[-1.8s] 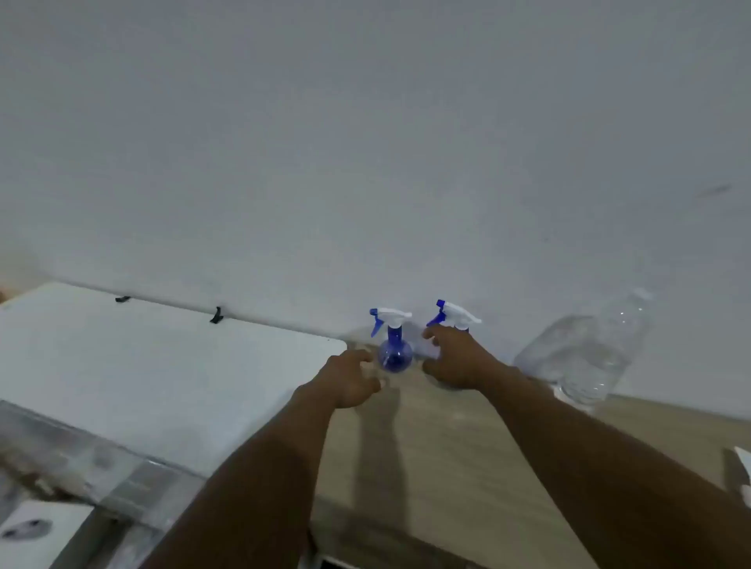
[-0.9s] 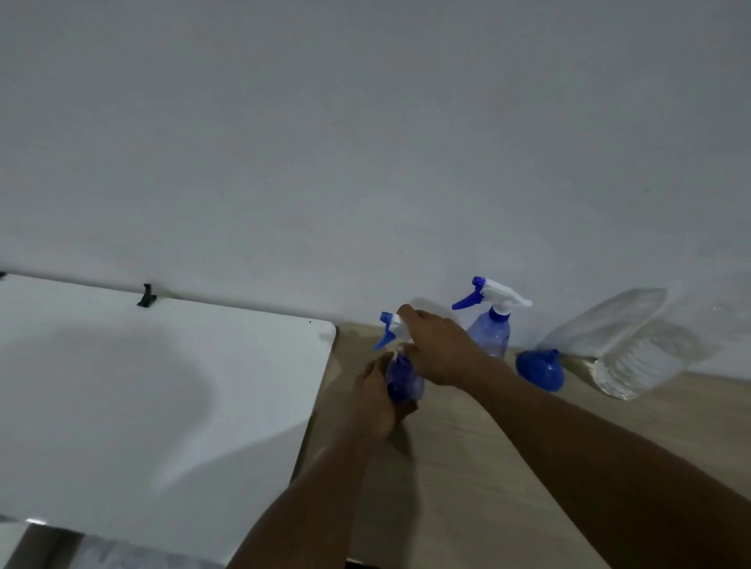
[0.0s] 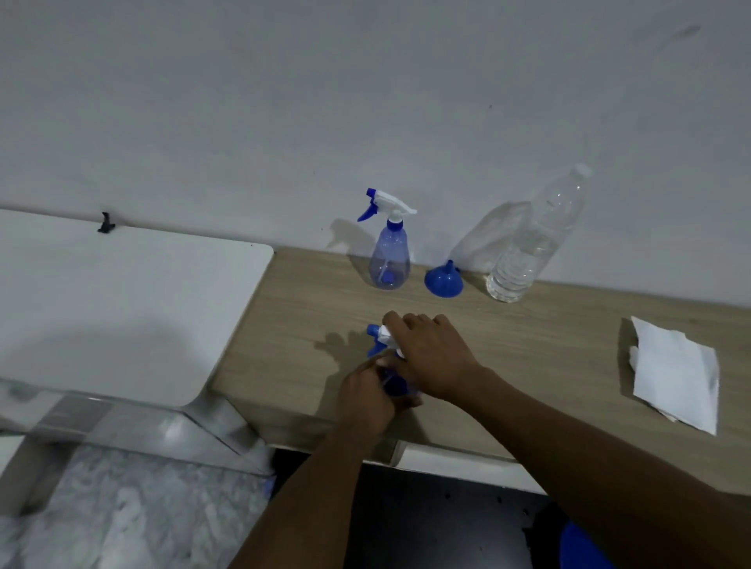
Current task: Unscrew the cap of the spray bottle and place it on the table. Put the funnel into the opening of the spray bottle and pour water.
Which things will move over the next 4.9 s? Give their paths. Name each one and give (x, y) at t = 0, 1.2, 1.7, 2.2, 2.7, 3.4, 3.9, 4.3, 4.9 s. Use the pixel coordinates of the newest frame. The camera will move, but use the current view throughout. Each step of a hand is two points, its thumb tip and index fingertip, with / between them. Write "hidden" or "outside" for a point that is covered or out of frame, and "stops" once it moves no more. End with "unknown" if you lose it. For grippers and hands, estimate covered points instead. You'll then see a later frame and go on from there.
round blue spray bottle: (397, 384) (403, 380) (408, 374) (410, 369) (410, 366) (411, 364) (410, 368) (404, 377) (408, 366)
white spray head with light blue trigger: (384, 337) (394, 335) (436, 275) (455, 386) (462, 393) (462, 393) (462, 393) (465, 392) (469, 391)
blue plastic funnel: (444, 279) (444, 279) (444, 279) (444, 279) (434, 281) (430, 292) (424, 312) (415, 330) (416, 330)
left hand: (424, 398)/(399, 362) (428, 401)/(402, 359) (427, 401)/(405, 362) (435, 399)/(409, 356) (423, 385)/(403, 357) (425, 389)/(403, 353) (426, 391)/(405, 355) (432, 389)/(408, 353) (501, 395)/(490, 387)
right hand: (383, 357)/(385, 322) (401, 365)/(391, 323) (432, 303)/(430, 283) (469, 402)/(463, 366) (441, 284)/(438, 251) (416, 285)/(435, 272) (408, 337)/(439, 298) (401, 366)/(435, 306) (576, 225)/(601, 201)

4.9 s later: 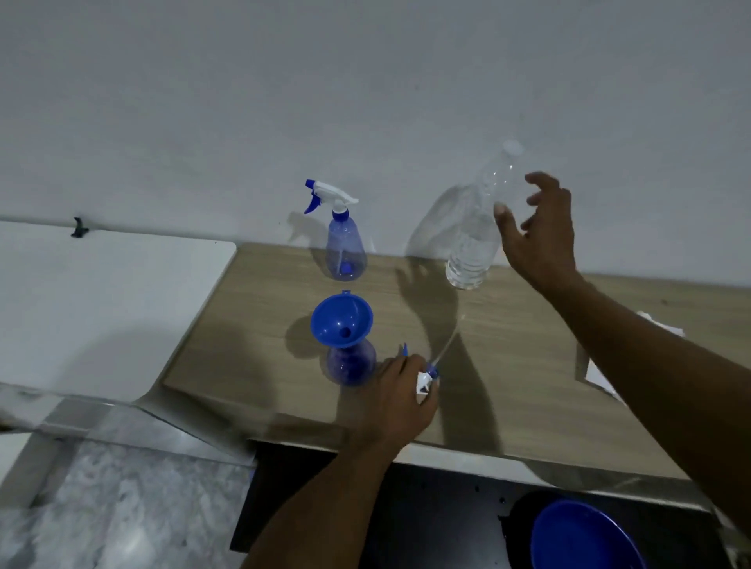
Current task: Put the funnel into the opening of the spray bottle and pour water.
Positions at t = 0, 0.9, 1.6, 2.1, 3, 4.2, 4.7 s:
white spray head with light blue trigger: (424, 380) hidden hidden (407, 403) stops
large clear plastic water bottle: (483, 219) (512, 289) (508, 287) (509, 290) (470, 277) (466, 331) (468, 328)
small white bottle cap: (512, 148) (545, 223) (553, 205) (525, 366) (513, 372) stops
left hand: (433, 384)/(424, 376) (541, 314)/(497, 274) (539, 320)/(500, 279) (540, 325)/(497, 277) (295, 341)/(274, 300) (356, 370)/(345, 345) (356, 369)/(346, 345)
right hand: (497, 207)/(526, 180) (515, 225)/(533, 220) (536, 215)/(528, 197) (512, 375)/(518, 352) (445, 292)/(461, 237) (440, 336)/(417, 273) (447, 334)/(423, 280)

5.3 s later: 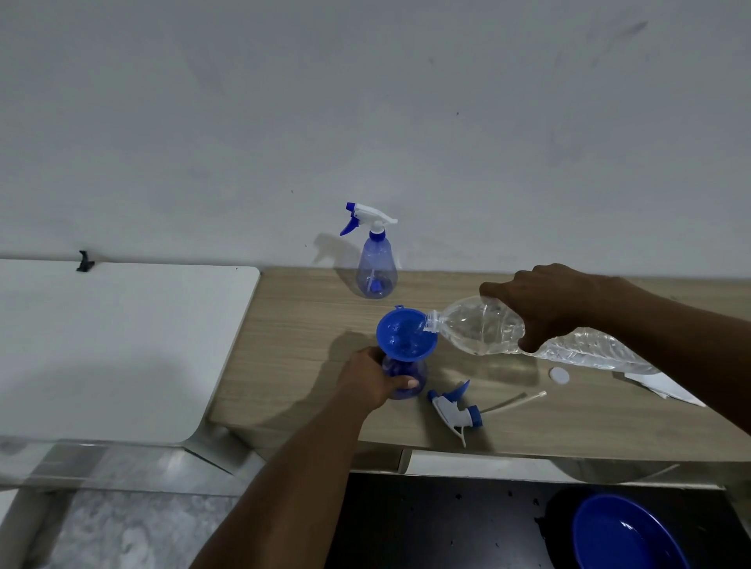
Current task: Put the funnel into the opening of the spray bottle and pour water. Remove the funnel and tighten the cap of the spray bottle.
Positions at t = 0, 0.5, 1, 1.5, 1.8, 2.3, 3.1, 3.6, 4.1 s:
round blue spray bottle: (405, 375) (405, 373) (406, 373) (406, 373) (400, 376) (402, 376) (383, 364) (376, 366) (381, 370)
blue plastic funnel: (407, 334) (407, 334) (407, 334) (407, 334) (405, 328) (405, 325) (422, 304) (412, 342) (409, 348)
large clear plastic water bottle: (534, 336) (516, 305) (511, 289) stops
left hand: (418, 387)/(401, 363) (418, 384)/(402, 363) (418, 382)/(401, 362) (403, 382)/(397, 363) (408, 377)/(395, 366) (405, 373)/(394, 367) (397, 377)/(384, 350) (386, 377)/(371, 347) (392, 382)/(379, 354)
right hand: (519, 343)/(484, 291) (499, 318)/(509, 269) (485, 299)/(532, 263) (400, 366)/(439, 301) (389, 356)/(414, 292) (387, 353)/(411, 291) (420, 300)/(422, 278) (401, 355)/(432, 338) (432, 424)/(453, 397)

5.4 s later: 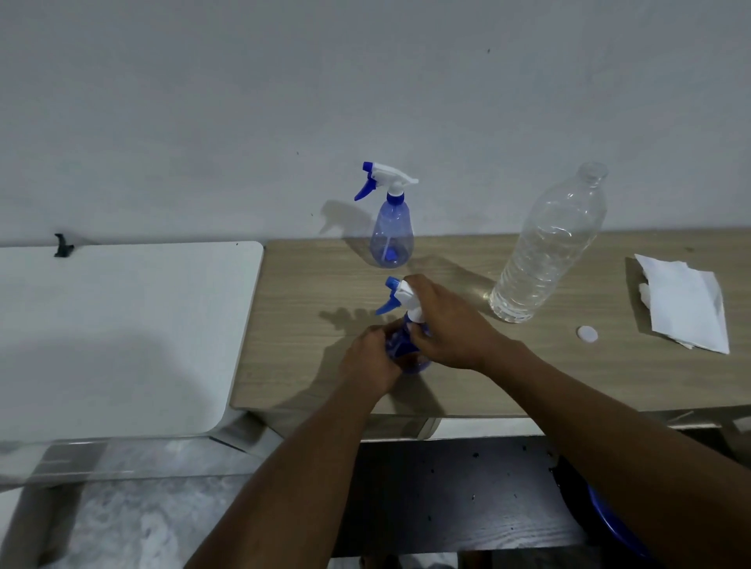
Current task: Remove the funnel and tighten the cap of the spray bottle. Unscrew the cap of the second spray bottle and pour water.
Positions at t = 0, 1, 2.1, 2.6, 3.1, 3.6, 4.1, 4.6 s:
round blue spray bottle: (406, 348) (409, 350) (412, 352) (476, 399) (495, 402) (432, 368) (320, 257) (320, 253)
white spray head with light blue trigger: (405, 297) (402, 301) (408, 305) (415, 326) (414, 340) (392, 294) (309, 204) (305, 207)
left hand: (418, 357)/(406, 334) (417, 357)/(398, 336) (418, 360)/(403, 335) (359, 360)/(363, 355) (289, 351)/(307, 346) (286, 337)/(302, 331) (272, 283)/(279, 274) (299, 267)/(307, 257)
right hand: (412, 325)/(404, 290) (401, 329)/(407, 300) (402, 331)/(418, 306) (411, 355)/(405, 348) (394, 350)/(419, 363) (383, 305)/(387, 307) (316, 219)/(328, 216) (320, 147)/(334, 138)

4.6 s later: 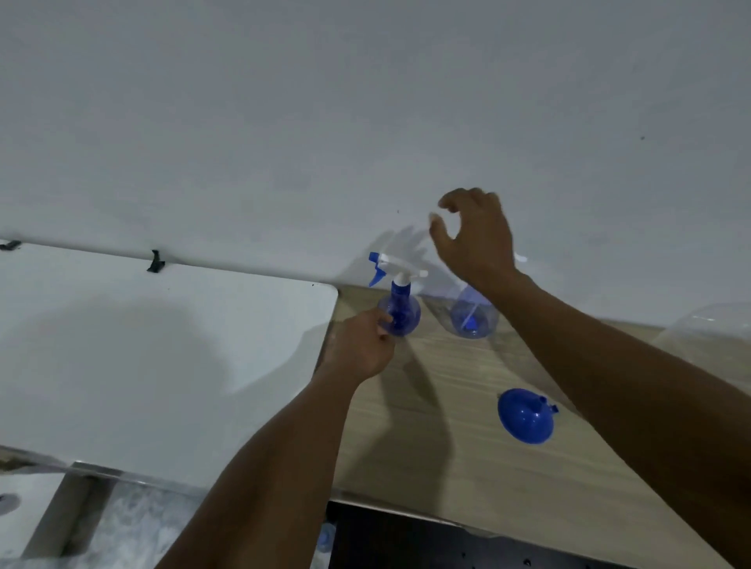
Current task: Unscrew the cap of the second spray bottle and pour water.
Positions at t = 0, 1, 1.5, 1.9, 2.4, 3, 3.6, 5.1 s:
tapered translucent blue spray bottle: (474, 313) (476, 423) (474, 424) (474, 422) (480, 422) (476, 421) (476, 420) (491, 418)
white spray head with dark blue trigger: (519, 258) (490, 376) (485, 376) (490, 376) (689, 266) (520, 475) (527, 474) (527, 474)
blue plastic funnel: (527, 415) (527, 415) (527, 415) (527, 415) (527, 415) (527, 415) (531, 347) (508, 362)
large clear plastic water bottle: (708, 343) (708, 343) (708, 343) (708, 343) (708, 343) (708, 343) (708, 343) (715, 376)
left hand: (382, 331)/(389, 321) (492, 442)/(467, 405) (495, 450)/(466, 400) (493, 450)/(467, 402) (509, 465)/(473, 401) (495, 456)/(467, 403) (501, 456)/(467, 398) (513, 447)/(491, 403)
right hand: (432, 217)/(445, 207) (491, 405)/(497, 384) (478, 411)/(491, 370) (492, 433)/(478, 363) (703, 297)/(697, 285) (506, 506)/(529, 483) (513, 356)/(545, 328) (645, 372)/(735, 353)

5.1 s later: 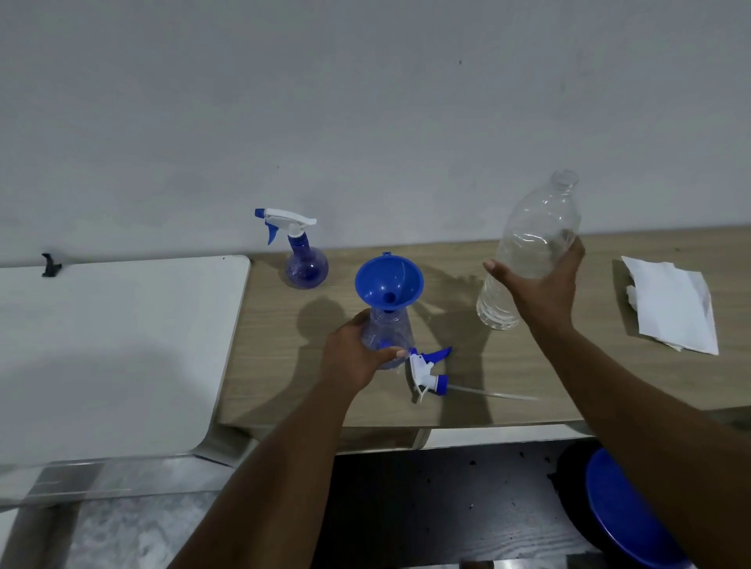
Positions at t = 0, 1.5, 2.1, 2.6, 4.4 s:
large clear plastic water bottle: (530, 250) (541, 304) (545, 301) (545, 296) (496, 235)
right hand: (489, 262)/(556, 233) (503, 314)/(473, 251) (505, 310)/(473, 243) (509, 308)/(478, 245) (362, 308)/(369, 246)

